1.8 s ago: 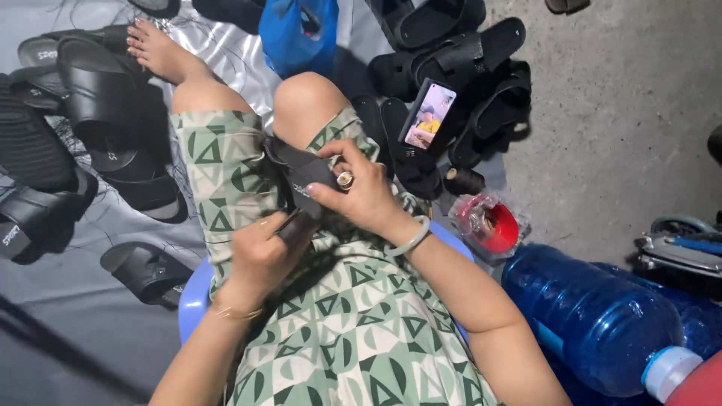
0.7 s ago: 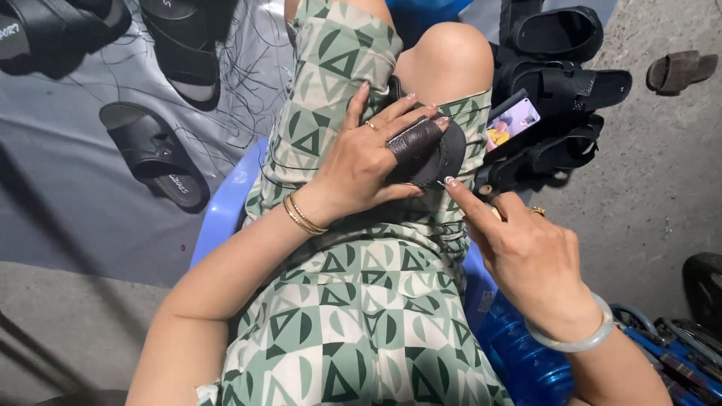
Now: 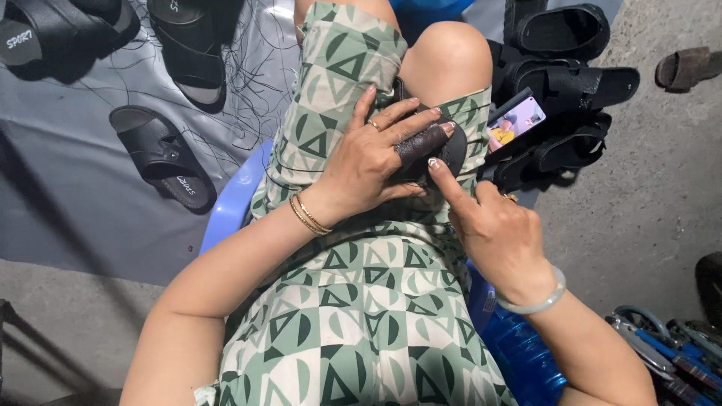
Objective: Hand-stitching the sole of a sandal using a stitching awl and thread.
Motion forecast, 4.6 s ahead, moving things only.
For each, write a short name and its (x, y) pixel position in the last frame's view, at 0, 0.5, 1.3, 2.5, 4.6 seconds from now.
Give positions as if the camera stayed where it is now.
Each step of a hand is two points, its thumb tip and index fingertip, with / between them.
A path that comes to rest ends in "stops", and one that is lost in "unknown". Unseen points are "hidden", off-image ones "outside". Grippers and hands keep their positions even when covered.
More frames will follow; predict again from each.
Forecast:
wooden-handled stitching awl: (467, 201) (459, 198) hidden (499, 201) (591, 201)
left hand: (427, 196)/(423, 148) (405, 216)/(395, 210) (414, 191)/(409, 176) (422, 209)/(417, 194) (448, 203)/(411, 193)
right hand: (463, 197)/(437, 168) (452, 207)/(449, 170) (511, 239)/(485, 192) (493, 233)/(499, 198) (615, 183)/(594, 181)

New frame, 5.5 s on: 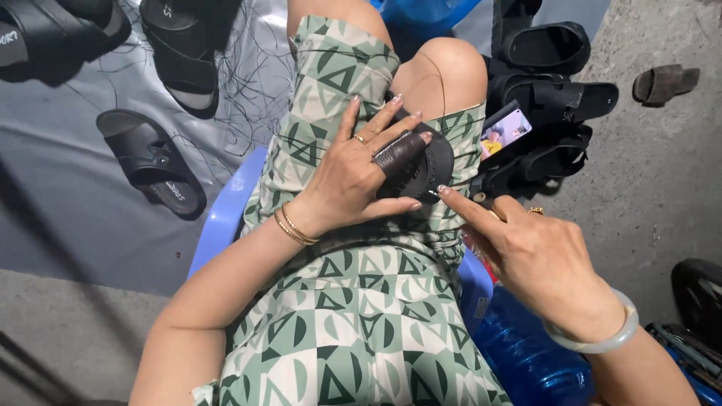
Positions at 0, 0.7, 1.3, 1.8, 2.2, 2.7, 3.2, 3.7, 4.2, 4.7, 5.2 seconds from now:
wooden-handled stitching awl: (479, 214) (471, 202) (450, 200) (452, 205) (566, 263) (485, 228) (458, 235) (458, 249) (467, 247) (476, 244) (470, 284)
left hand: (425, 205)/(425, 133) (427, 204)/(396, 169) (371, 205)/(352, 221) (411, 210)/(423, 153) (427, 200)/(449, 169) (357, 147)/(317, 145) (445, 265)/(395, 262) (457, 278)/(423, 273) (333, 170)/(322, 164) outside/(277, 20) (442, 234)/(410, 197)
right hand: (474, 227)/(448, 189) (475, 214)/(436, 174) (447, 211)/(445, 178) (457, 219)/(440, 188) (545, 284)/(534, 224) (447, 238)/(467, 212) (443, 228)/(435, 234) (470, 253)/(420, 220) unknown

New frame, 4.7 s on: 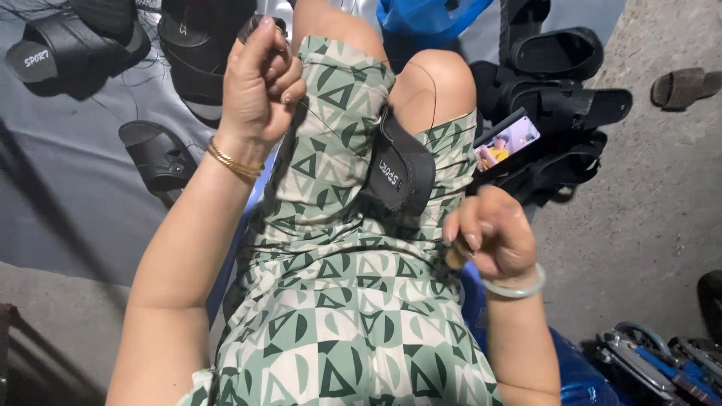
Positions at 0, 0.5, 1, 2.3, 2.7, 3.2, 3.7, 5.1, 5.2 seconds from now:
black SPORT sandal: (399, 166) (400, 172) (399, 177) (414, 184) (410, 181) (401, 184) (403, 182) (399, 179) (398, 179)
wooden-handled stitching awl: (458, 255) (452, 293) (462, 197) (471, 254) (461, 244) (441, 240) (435, 237) (452, 251) (451, 243)
black stitching thread: (434, 96) (423, 104) (433, 98) (322, 99) (322, 99) (295, 177) (304, 185) (412, 236) (430, 235)
left hand: (263, 19)/(271, 45) (425, 244)/(396, 208) (104, 89)/(116, 105) (407, 237)/(414, 178) (403, 236)/(417, 184) (391, 240)/(387, 210) (393, 225)/(394, 213) (382, 223)/(351, 229) (383, 230)/(347, 235)
right hand: (502, 208)/(493, 231) (464, 240)/(462, 267) (427, 188)/(436, 151) (465, 257)/(435, 226) (452, 248)/(428, 214) (432, 248)/(426, 215) (439, 246)/(424, 219) (420, 238)/(424, 242) (433, 237)/(424, 239)

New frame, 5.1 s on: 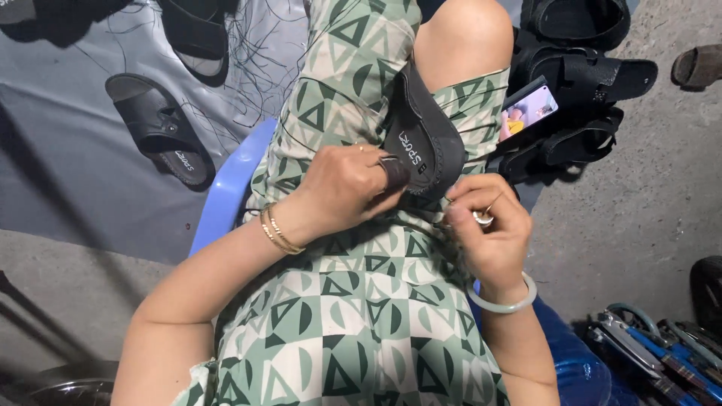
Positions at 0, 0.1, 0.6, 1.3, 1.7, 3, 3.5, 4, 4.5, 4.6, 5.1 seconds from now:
black SPORT sandal: (423, 138) (422, 137) (423, 138) (423, 138) (423, 138) (423, 138) (423, 138) (433, 140) (437, 141) (434, 140) (427, 138)
wooden-handled stitching awl: (482, 217) (481, 208) (486, 210) (492, 212) outside (572, 187) (490, 203) (503, 205) (494, 192) (484, 188) (468, 191)
black stitching thread: (434, 201) (454, 200) (439, 218) (447, 204) (371, 153) (339, 110) (326, 120) (314, 129) stops
left hand: (403, 184)/(369, 190) (404, 192)/(364, 196) (424, 225)/(411, 221) (361, 157)/(321, 159) (121, 76)/(62, 14) (386, 184)/(401, 160) (364, 152)/(350, 109) (439, 199)/(447, 129) (444, 201)/(422, 158) (442, 200)/(448, 130) (403, 192)/(394, 184)
right hand: (447, 202)/(450, 206) (461, 201)/(449, 203) (464, 261)/(458, 213) (469, 212)/(467, 198) outside (537, 185)/(549, 165) (486, 218)/(459, 176) (493, 216)/(464, 175) (492, 205)/(459, 161) (488, 199)/(451, 163) (462, 204)/(458, 163)

